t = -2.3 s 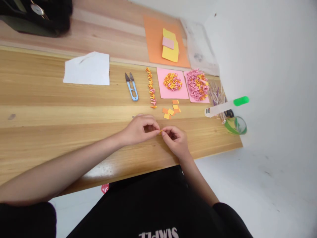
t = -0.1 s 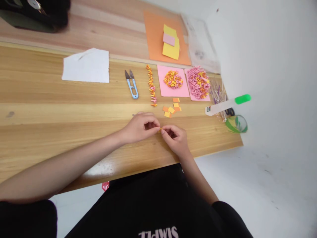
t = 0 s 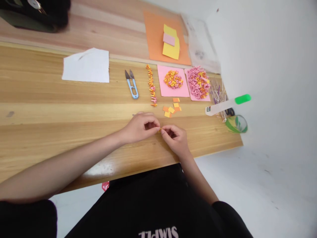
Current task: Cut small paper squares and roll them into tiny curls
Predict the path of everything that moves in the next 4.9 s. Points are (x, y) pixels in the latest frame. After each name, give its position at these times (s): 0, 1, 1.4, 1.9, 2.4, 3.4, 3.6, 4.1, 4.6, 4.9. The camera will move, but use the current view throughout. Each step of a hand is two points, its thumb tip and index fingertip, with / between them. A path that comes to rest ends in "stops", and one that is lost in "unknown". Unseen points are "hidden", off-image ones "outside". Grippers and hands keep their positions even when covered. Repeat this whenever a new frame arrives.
small orange and yellow paper piece: (161, 129) (161, 127) (123, 108) (124, 109) (126, 107) (128, 114) stops
left hand: (160, 128)/(158, 130) (160, 127)/(157, 128) (123, 101)/(122, 110) (123, 106)/(121, 114) (123, 107)/(122, 116) (126, 111)/(125, 118) (127, 112)/(124, 118) (128, 115)/(125, 121) (127, 115)/(124, 122) (126, 114)/(123, 122)
right hand: (161, 131)/(161, 134) (159, 129)/(159, 131) (124, 106)/(130, 111) (125, 108)/(129, 115) (119, 108)/(129, 116) (129, 115)/(131, 120) (128, 116)/(132, 120) (126, 118)/(131, 122) stops

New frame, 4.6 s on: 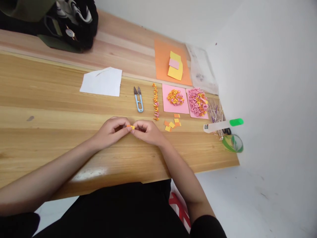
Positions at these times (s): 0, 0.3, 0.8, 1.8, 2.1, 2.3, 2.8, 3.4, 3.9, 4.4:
left hand: (132, 127)/(128, 133) (131, 127)/(128, 133) (133, 128)/(129, 133) (133, 129)/(129, 134) (133, 130)/(128, 134) (133, 131)/(128, 134) (132, 131)/(127, 134) (130, 125)/(127, 129) (129, 125)/(127, 128) (131, 125)/(130, 127)

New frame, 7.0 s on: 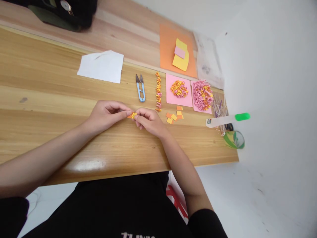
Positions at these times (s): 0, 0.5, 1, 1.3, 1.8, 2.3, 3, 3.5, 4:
right hand: (134, 116)/(137, 123) (133, 116)/(135, 115) (132, 113)/(136, 114) (135, 111)/(139, 112) (133, 111)/(138, 113) (133, 112)/(137, 112) (133, 112)/(137, 113) (133, 113)/(135, 113) (132, 114)/(134, 114)

